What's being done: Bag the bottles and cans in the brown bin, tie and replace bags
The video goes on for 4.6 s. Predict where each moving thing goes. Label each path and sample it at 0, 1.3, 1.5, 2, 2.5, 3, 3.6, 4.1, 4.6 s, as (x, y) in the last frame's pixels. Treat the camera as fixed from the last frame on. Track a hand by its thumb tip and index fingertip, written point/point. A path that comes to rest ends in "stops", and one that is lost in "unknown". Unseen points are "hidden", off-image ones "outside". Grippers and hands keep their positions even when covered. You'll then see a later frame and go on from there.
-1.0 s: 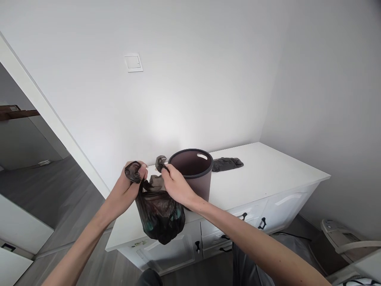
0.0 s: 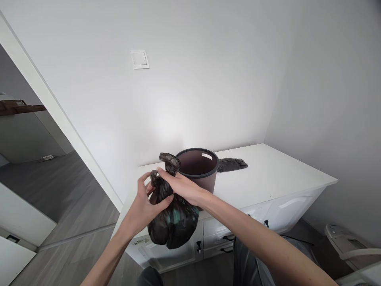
filled dark trash bag: (173, 218) (184, 218) (183, 220) (185, 226) (185, 227) (185, 232) (226, 238) (260, 169) (253, 168)
left hand: (170, 194)/(157, 173) (170, 184)/(177, 193) (178, 181)/(181, 193) (171, 186)/(169, 195) (170, 185)/(167, 196) (172, 182)/(169, 193) (169, 189)/(177, 191) (167, 195)/(167, 202) (166, 197)/(167, 205)
right hand: (156, 168)/(152, 185) (191, 185)/(181, 189) (186, 184)/(180, 188) (191, 204)/(185, 200) (199, 213)/(196, 209) (194, 221)/(193, 209) (238, 221)/(236, 215) (261, 171)/(263, 170) (245, 180)/(250, 174)

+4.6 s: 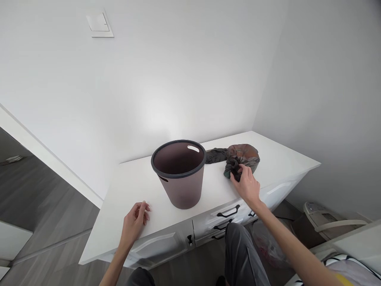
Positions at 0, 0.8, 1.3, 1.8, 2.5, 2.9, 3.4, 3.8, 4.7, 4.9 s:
empty dark bin liner: (216, 155) (216, 155) (216, 155) (219, 165) (226, 190) outside outside outside hidden hidden
left hand: (147, 202)/(149, 210) (146, 200)/(148, 208) (146, 200)/(148, 208) (146, 200)/(147, 208) (147, 204)/(149, 210) (165, 219)/(166, 218) (205, 247)/(206, 242) (181, 249)/(177, 234) (161, 236)/(154, 211) outside/(217, 245)
right hand: (234, 173)/(239, 166) (202, 183)/(197, 173) (202, 173)/(202, 163) unknown

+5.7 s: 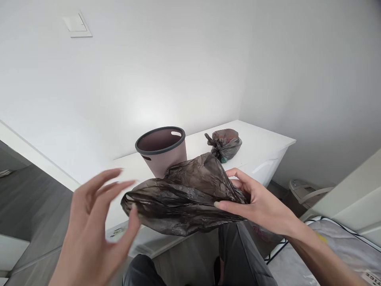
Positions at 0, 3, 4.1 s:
empty dark bin liner: (185, 199) (144, 140) (160, 144)
left hand: (136, 205)/(134, 179) (129, 108)/(130, 119) (133, 126)/(151, 142)
right hand: (218, 199)/(220, 184) (150, 145)/(142, 137) (179, 129)/(184, 139)

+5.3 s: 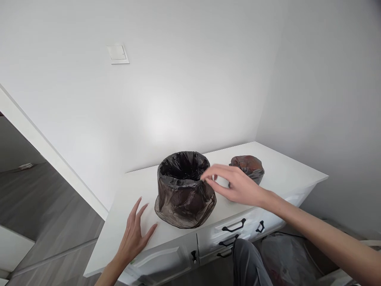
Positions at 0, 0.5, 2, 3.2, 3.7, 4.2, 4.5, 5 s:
empty dark bin liner: (185, 191) (185, 193) (213, 150) stops
left hand: (154, 222)/(151, 205) (148, 217)/(147, 210) (151, 217)/(148, 209) stops
right hand: (211, 185)/(201, 182) (181, 194)/(175, 190) (202, 204)/(198, 192) (204, 201)/(200, 191) (204, 200)/(201, 191) unknown

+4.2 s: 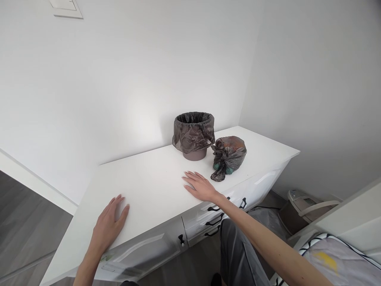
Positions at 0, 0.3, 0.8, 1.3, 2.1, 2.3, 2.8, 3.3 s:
filled dark trash bag: (229, 155) (229, 155) (229, 154) (196, 182) (178, 190) (176, 192) (168, 188) (170, 201)
left hand: (127, 206)/(125, 199) (126, 206)/(124, 199) (124, 208)/(123, 201) (152, 217)/(156, 208) (143, 201)/(140, 196) (140, 200)/(138, 197) (143, 201)/(141, 188) (159, 244)/(169, 241)

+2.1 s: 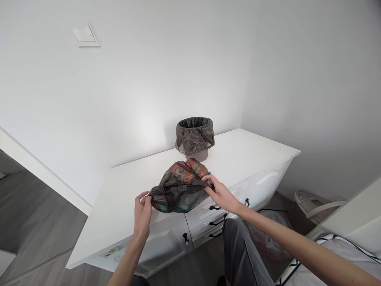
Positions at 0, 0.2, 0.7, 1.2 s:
filled dark trash bag: (180, 188) (179, 189) (171, 185) (173, 197)
left hand: (150, 196)/(148, 193) (148, 195)/(146, 193) (150, 194)/(149, 183) (164, 232)/(172, 230)
right hand: (206, 187)/(202, 181) (204, 184)/(200, 184) (191, 185)/(184, 191) (198, 204)/(192, 199)

